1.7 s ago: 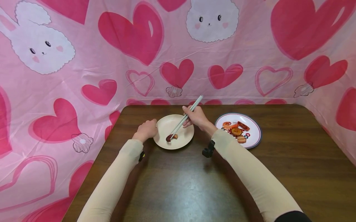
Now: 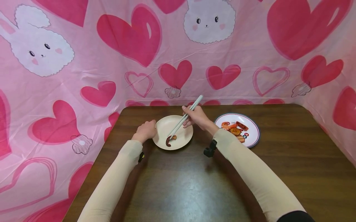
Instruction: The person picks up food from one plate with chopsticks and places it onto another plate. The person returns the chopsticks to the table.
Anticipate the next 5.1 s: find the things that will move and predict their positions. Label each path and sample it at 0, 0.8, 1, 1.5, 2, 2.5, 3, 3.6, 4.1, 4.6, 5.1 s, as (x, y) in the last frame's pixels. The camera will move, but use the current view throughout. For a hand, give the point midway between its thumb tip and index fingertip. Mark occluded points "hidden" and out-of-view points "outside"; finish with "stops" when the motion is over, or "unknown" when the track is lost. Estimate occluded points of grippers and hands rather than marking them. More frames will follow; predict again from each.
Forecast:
pair of pale green chopsticks: (185, 117) (190, 116) (190, 115) (192, 115) (198, 115) (202, 113) (207, 113) (215, 114) (223, 115) (231, 116) (241, 117)
right hand: (183, 111) (187, 110) (187, 110) (190, 110) (195, 108) (200, 108) (204, 108) (213, 109) (221, 109) (230, 109) (239, 111)

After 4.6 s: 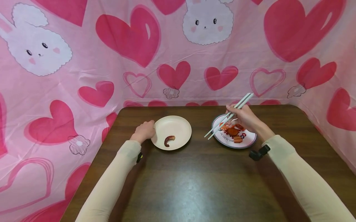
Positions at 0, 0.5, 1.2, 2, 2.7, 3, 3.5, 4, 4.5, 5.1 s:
pair of pale green chopsticks: (229, 116) (239, 117) (251, 116) (257, 117) (264, 117) (264, 117) stops
right hand: (228, 110) (237, 111) (249, 112) (256, 112) (263, 111) (263, 112) (263, 113) (263, 115) (262, 115) (260, 113)

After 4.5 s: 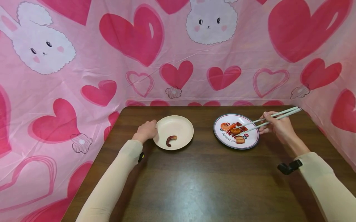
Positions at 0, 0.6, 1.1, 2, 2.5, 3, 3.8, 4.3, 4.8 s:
pair of pale green chopsticks: (267, 121) (265, 120) (265, 120) (267, 119) (265, 118) (262, 117) (259, 116) (255, 115) (249, 113)
round orange-brown food piece: (235, 131) (234, 130) (234, 130) (234, 129) (232, 129) (230, 130) (228, 131) (225, 129) (220, 128)
right hand: (265, 116) (264, 114) (264, 114) (265, 112) (265, 111) (262, 110) (259, 109) (256, 108) (250, 106)

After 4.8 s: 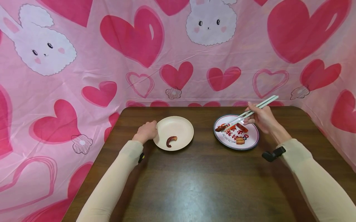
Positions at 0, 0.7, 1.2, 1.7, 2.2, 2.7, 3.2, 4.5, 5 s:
pair of pale green chopsticks: (249, 113) (242, 112) (234, 113) (227, 112) (221, 114) (216, 114) (212, 115) (207, 118) (205, 118)
round orange-brown food piece: (220, 128) (214, 129) (208, 129) (201, 129) (197, 131) (191, 131) (188, 132) (184, 133) (182, 133)
right hand: (249, 107) (240, 106) (233, 106) (227, 106) (221, 107) (215, 108) (211, 109) (206, 111) (204, 112)

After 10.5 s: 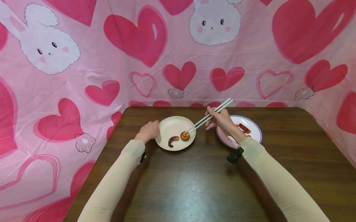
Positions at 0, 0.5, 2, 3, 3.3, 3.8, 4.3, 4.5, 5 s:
pair of pale green chopsticks: (209, 117) (210, 117) (213, 117) (221, 118) (224, 119) (230, 119) (237, 120) (240, 121) (249, 117)
right hand: (207, 111) (208, 111) (211, 111) (220, 112) (223, 112) (229, 113) (237, 114) (239, 114) (246, 113)

